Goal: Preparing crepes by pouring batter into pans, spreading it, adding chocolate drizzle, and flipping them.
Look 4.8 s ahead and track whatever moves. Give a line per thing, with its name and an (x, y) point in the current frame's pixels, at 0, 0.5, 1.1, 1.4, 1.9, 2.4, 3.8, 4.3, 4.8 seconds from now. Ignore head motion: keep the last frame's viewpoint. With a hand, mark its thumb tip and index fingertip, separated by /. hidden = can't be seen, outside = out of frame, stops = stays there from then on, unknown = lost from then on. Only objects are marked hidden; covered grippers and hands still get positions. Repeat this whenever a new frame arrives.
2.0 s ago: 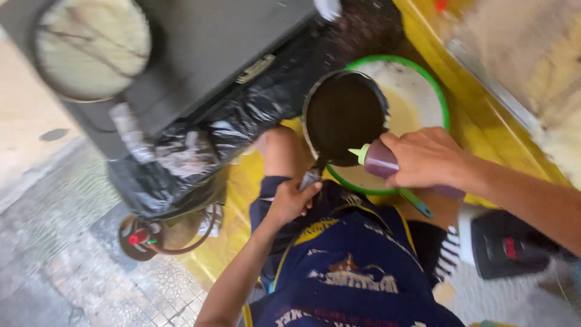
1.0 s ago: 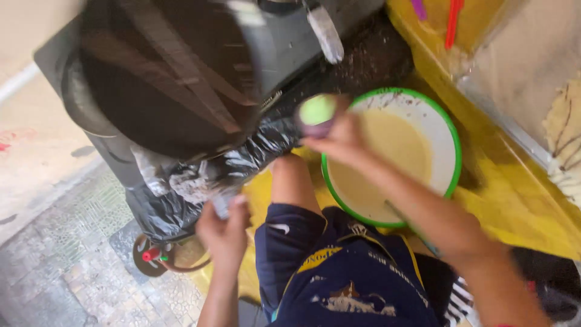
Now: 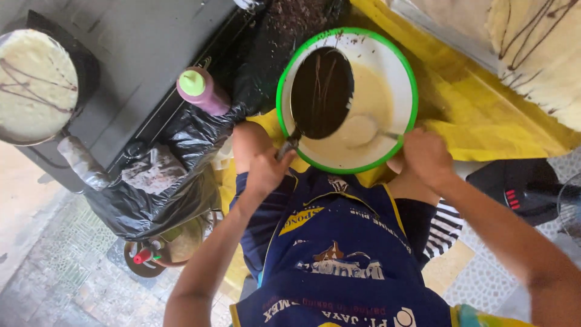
black frying pan with wrapped handle: (321, 94) (333, 88) (323, 70) (334, 49) (372, 103) (395, 89) (366, 77) (325, 104) outside
ladle with green handle: (386, 134) (405, 125) (403, 70) (407, 84) (406, 94) (448, 84) (376, 157) (389, 163) (389, 163)
left hand: (295, 154)/(280, 163) (302, 130)/(290, 153) (292, 133)/(293, 153) (323, 138)/(322, 150) (335, 132)/(322, 156) (344, 152)/(334, 164) (309, 127)/(288, 134) (317, 150)/(320, 165) (252, 19)/(262, 44)
right hand: (420, 147)/(417, 150) (453, 156)/(455, 134) (456, 120)/(452, 92) (466, 136)/(459, 108) (445, 142)/(450, 118) (476, 148)/(491, 120) (386, 172)/(386, 160) (299, 42)/(302, 21) outside

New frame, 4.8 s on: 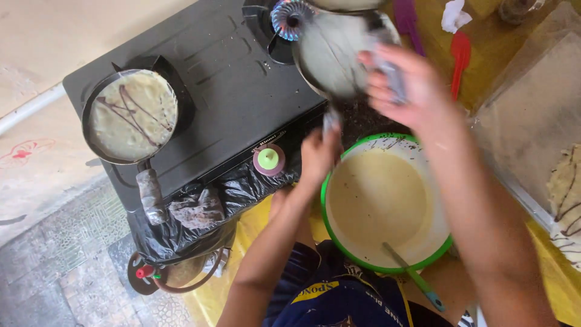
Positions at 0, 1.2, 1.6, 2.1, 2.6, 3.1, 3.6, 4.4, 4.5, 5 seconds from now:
black frying pan with wrapped handle: (338, 53) (291, 29) stops
black frying pan with wrapped handle: (347, 4) outside outside outside (310, 112) (198, 150) (359, 207) (382, 214) (358, 186) (269, 144)
chocolate squeeze bottle with green cap: (269, 161) (269, 161) (269, 161) (269, 161) (278, 158) (288, 155) (402, 268) (466, 260) (450, 227) (335, 190)
left hand: (336, 126)/(336, 146) (363, 209)/(370, 225) (366, 229)/(370, 239) (414, 249)/(408, 241) (341, 240)/(335, 230) (232, 251)/(228, 260) (323, 267)/(310, 273) (341, 268)/(331, 277) (325, 258)/(312, 269) (274, 272)/(264, 281)
right hand: (378, 49)/(362, 59) outside outside outside (353, 208)/(337, 224) (278, 165)/(303, 138) (378, 278)/(400, 244) (443, 252)/(471, 237) (433, 226)/(453, 201) (275, 193)/(273, 168)

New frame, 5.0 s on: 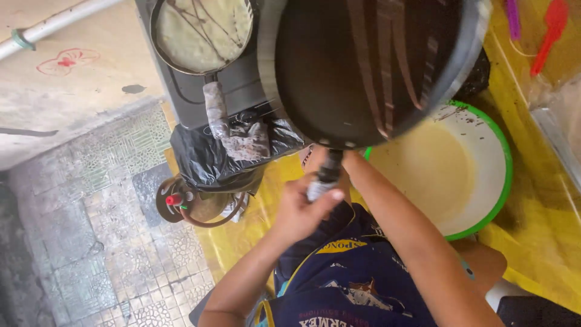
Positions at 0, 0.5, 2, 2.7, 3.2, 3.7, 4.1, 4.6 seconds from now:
black frying pan with wrapped handle: (372, 55) (419, 145) (454, 133) (497, 179) (517, 180) (533, 191) (481, 139) (490, 146)
chocolate squeeze bottle with green cap: (406, 138) (318, 103) stops
ladle with green handle: (441, 239) (437, 234) (531, 168) (507, 189) (555, 203) (555, 204) (478, 221) (432, 229)
left hand: (343, 193)/(329, 202) (368, 196)/(353, 196) (397, 186)/(392, 195) (450, 188)/(425, 199) (430, 213)/(413, 212) (436, 221)/(417, 222) (397, 183)/(378, 181) (389, 176)/(381, 166)
right hand: (320, 140)/(325, 112) (460, 242)/(468, 269) outside (546, 261)/(567, 237) outside outside (502, 274)/(510, 269) (448, 256)/(448, 244)

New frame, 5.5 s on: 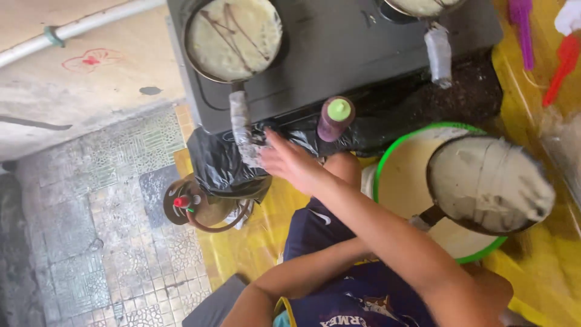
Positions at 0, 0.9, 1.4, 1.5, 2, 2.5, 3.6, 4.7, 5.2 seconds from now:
black frying pan with wrapped handle: (488, 184) (237, 40) (224, 44) stops
black frying pan with wrapped handle: (233, 36) (423, 53) outside outside outside outside (488, 111) (416, 196) (435, 195)
chocolate squeeze bottle with green cap: (335, 119) (335, 119) (335, 119) (335, 119) (335, 119) (335, 119) (335, 119) (465, 225) (498, 284)
left hand: (374, 187)/(366, 197) (248, 100)/(259, 116) (253, 153)/(267, 172) (302, 186)/(307, 212) (358, 206)/(359, 226) (366, 216)/(366, 234) (489, 275)/(477, 230) (370, 251)/(355, 252) (384, 248)/(365, 250)
right hand: (271, 133)/(266, 137) (446, 192)/(421, 178) outside outside outside outside (496, 241)/(453, 229) (443, 241)/(466, 217) (468, 270)/(497, 259)

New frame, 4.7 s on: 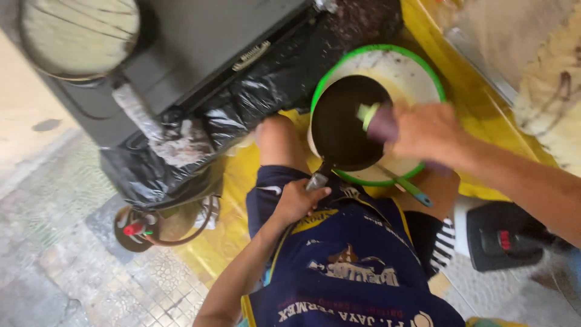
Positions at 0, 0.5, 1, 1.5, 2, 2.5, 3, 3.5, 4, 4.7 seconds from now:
black frying pan with wrapped handle: (350, 123) (365, 114) (73, 41) (280, 60) (411, 81) (490, 241) (535, 209) (342, 104) (343, 98) (376, 102)
chocolate squeeze bottle with green cap: (399, 132) (440, 173) (259, 79) (249, 80) (239, 80) stops
ladle with green handle: (404, 184) (404, 184) (404, 184) (404, 184) (404, 184) (404, 184) (404, 184) (404, 184) (394, 174) (443, 158)
red spatula: outside outside outside outside (526, 24) (469, 278) (499, 258) outside hidden hidden
left hand: (327, 192)/(315, 199) (336, 183)/(321, 193) (187, 175)/(184, 181) (289, 168)/(282, 178) (369, 155)/(355, 163) (437, 249)/(418, 243) (451, 232)/(427, 235) (323, 176)/(310, 188) (322, 167)/(307, 184) (328, 145)/(312, 150)
right hand: (384, 155)/(399, 124) (412, 172)/(435, 151) (252, 103)/(268, 58) outside (524, 56)/(533, 34) (461, 297)/(463, 294) (476, 270)/(475, 268) (433, 17)/outside (402, 183)/(407, 182) (483, 198)/(479, 189)

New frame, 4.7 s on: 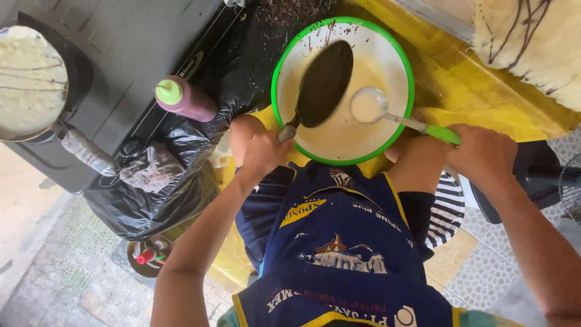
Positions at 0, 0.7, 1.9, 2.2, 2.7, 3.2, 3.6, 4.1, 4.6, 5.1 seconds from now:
black frying pan with wrapped handle: (324, 84) (315, 67) (371, 88) (381, 87) (331, 84) (330, 73) (335, 62) (312, 72) (290, 66) (293, 69)
ladle with green handle: (404, 121) (393, 65) (424, 81) (420, 82) (376, 131) (368, 93) (321, 122) (373, 126) (352, 88) (386, 110)
left hand: (290, 138)/(277, 147) (293, 132)/(289, 148) (330, 152)/(316, 163) (338, 154)/(324, 166) (271, 139)/(287, 124) (281, 138)/(282, 128) (291, 139)/(275, 142) (296, 142)/(290, 159) (282, 149)/(283, 165) (285, 147)/(286, 165)
right hand: (453, 152)/(450, 142) (450, 115)/(443, 88) (452, 139)/(462, 115) (455, 138)/(463, 113) (395, 148)/(410, 155) (381, 114)/(379, 98) (343, 144)/(336, 129) (398, 153)/(389, 138) (370, 110)/(362, 93) (402, 150)/(403, 129)

